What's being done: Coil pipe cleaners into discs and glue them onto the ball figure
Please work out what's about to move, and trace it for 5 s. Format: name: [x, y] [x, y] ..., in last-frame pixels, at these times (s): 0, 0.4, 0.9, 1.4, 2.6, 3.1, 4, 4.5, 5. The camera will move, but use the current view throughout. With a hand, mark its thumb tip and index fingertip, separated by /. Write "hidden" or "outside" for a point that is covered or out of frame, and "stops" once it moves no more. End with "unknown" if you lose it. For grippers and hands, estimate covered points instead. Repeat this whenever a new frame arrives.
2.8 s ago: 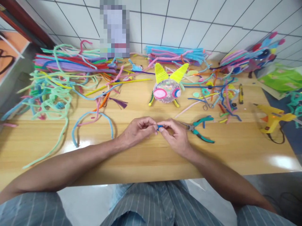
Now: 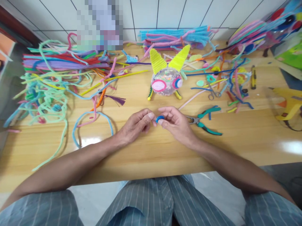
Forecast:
left hand: [155, 114]/[154, 124] [155, 115]/[152, 125] [154, 114]/[152, 124] [158, 116]/[152, 120] [155, 117]/[152, 122] [159, 120]/[154, 124] [158, 121]/[153, 123] [158, 120]/[154, 123] [160, 123]/[154, 126]
right hand: [158, 121]/[159, 112] [156, 122]/[158, 113] [156, 122]/[158, 113] [158, 120]/[161, 116] [159, 122]/[162, 117] stops

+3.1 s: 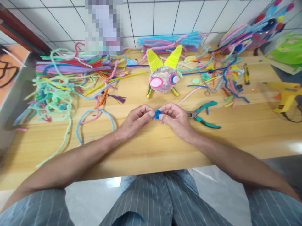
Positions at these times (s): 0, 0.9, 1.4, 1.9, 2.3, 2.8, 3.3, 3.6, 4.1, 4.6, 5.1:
blue coiled pipe cleaner disc: [157, 114] [157, 114] [158, 113] [158, 114] [158, 114] [158, 112] [154, 111] [145, 109] [149, 115] [146, 113] [146, 113]
left hand: [157, 112]/[153, 118] [156, 113]/[152, 117] [156, 113]/[153, 118] [158, 115]/[153, 120] [158, 115]/[153, 120] [157, 113]/[153, 118] [154, 110]/[150, 114] [145, 107]/[142, 113] [144, 119]/[149, 111] [147, 120]/[146, 112] [146, 116]/[148, 114]
right hand: [157, 115]/[160, 113] [156, 116]/[161, 112] [157, 115]/[161, 112] [157, 116]/[160, 113] [156, 116]/[160, 113] [156, 115]/[160, 111] [155, 115]/[158, 108] [160, 109]/[163, 111] [170, 103]/[167, 113] [165, 107]/[164, 112] [161, 112]/[161, 115]

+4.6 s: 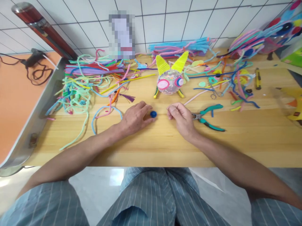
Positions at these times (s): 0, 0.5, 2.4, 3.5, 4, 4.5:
left hand: [153, 118]/[152, 111] [152, 115]/[154, 113] [147, 124]/[134, 136] [152, 112]/[150, 112] stops
right hand: [170, 106]/[169, 112] [166, 111]/[166, 114] [158, 122]/[165, 129] [156, 124]/[164, 130] [153, 127]/[156, 129] [157, 122]/[158, 127]

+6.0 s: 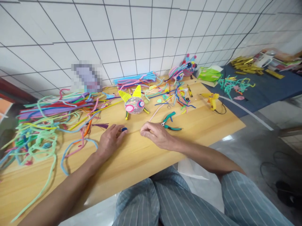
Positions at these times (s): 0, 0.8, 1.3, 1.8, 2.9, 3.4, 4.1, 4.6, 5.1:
left hand: [125, 130]/[124, 128] [137, 133]/[137, 140] [135, 140]/[136, 144] [136, 138]/[138, 143] [136, 139]/[138, 146] [135, 138]/[137, 140] [142, 145]/[142, 147] [101, 127]/[109, 130] [23, 135]/[11, 142]
right hand: [140, 131]/[143, 134] [144, 138]/[134, 135] [142, 142]/[128, 138] [142, 141]/[129, 136] [143, 140]/[138, 131] [135, 150]/[128, 132] [161, 109]/[161, 109] [160, 108]/[161, 109] [160, 107]/[159, 109]

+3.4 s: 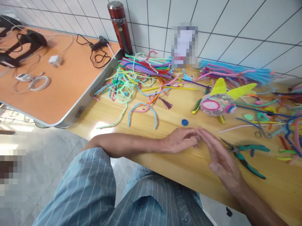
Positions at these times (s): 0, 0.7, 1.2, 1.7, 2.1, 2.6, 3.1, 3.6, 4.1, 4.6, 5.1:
pale pink pipe cleaner: [243, 127] [242, 126] [238, 125] [246, 127] [240, 127] [241, 126] [261, 131] [263, 145] [249, 137] [252, 142] [248, 139]
light green pipe cleaner: hidden hidden hidden hidden hidden [100, 50] [110, 57] [130, 72] stops
short dark blue pipe cleaner piece: hidden hidden hidden hidden hidden hidden [282, 123] [294, 146] [238, 147] stops
left hand: [199, 141]/[198, 145] [197, 151]/[196, 154] [201, 117]/[203, 124] [118, 77]/[113, 79] [115, 76]/[115, 75] [102, 56]/[100, 58] unknown
right hand: [206, 162]/[200, 132] [244, 129]/[243, 128] [242, 126]/[240, 127] [246, 126]/[240, 127] [245, 128]/[240, 128] [245, 128]/[242, 128] [249, 130]/[243, 129] [241, 149]/[233, 148] [288, 129]/[281, 128] [204, 150]/[203, 151] [202, 144]/[201, 146]

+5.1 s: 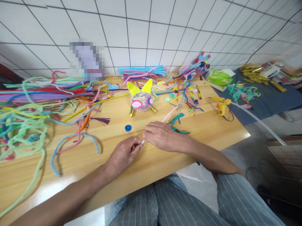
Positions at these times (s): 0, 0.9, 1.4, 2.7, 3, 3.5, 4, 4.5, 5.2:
pale pink pipe cleaner: [167, 116] [166, 117] [168, 122] [162, 116] [168, 127] [170, 123] [167, 117] [172, 136] [175, 125]
left hand: [141, 144]/[140, 148] [140, 144]/[138, 147] [138, 145]/[137, 147] [143, 142]/[137, 145] [136, 137]/[133, 142] [141, 139]/[138, 140] [141, 141]/[138, 146] [135, 135]/[132, 140] [139, 140]/[136, 143]
right hand: [145, 139]/[147, 140] [144, 139]/[144, 141] [145, 138]/[146, 142] [143, 135]/[144, 138] [142, 136]/[141, 139] [145, 133]/[144, 136] [144, 137]/[144, 139] [140, 138]/[139, 140] [141, 136]/[145, 138]

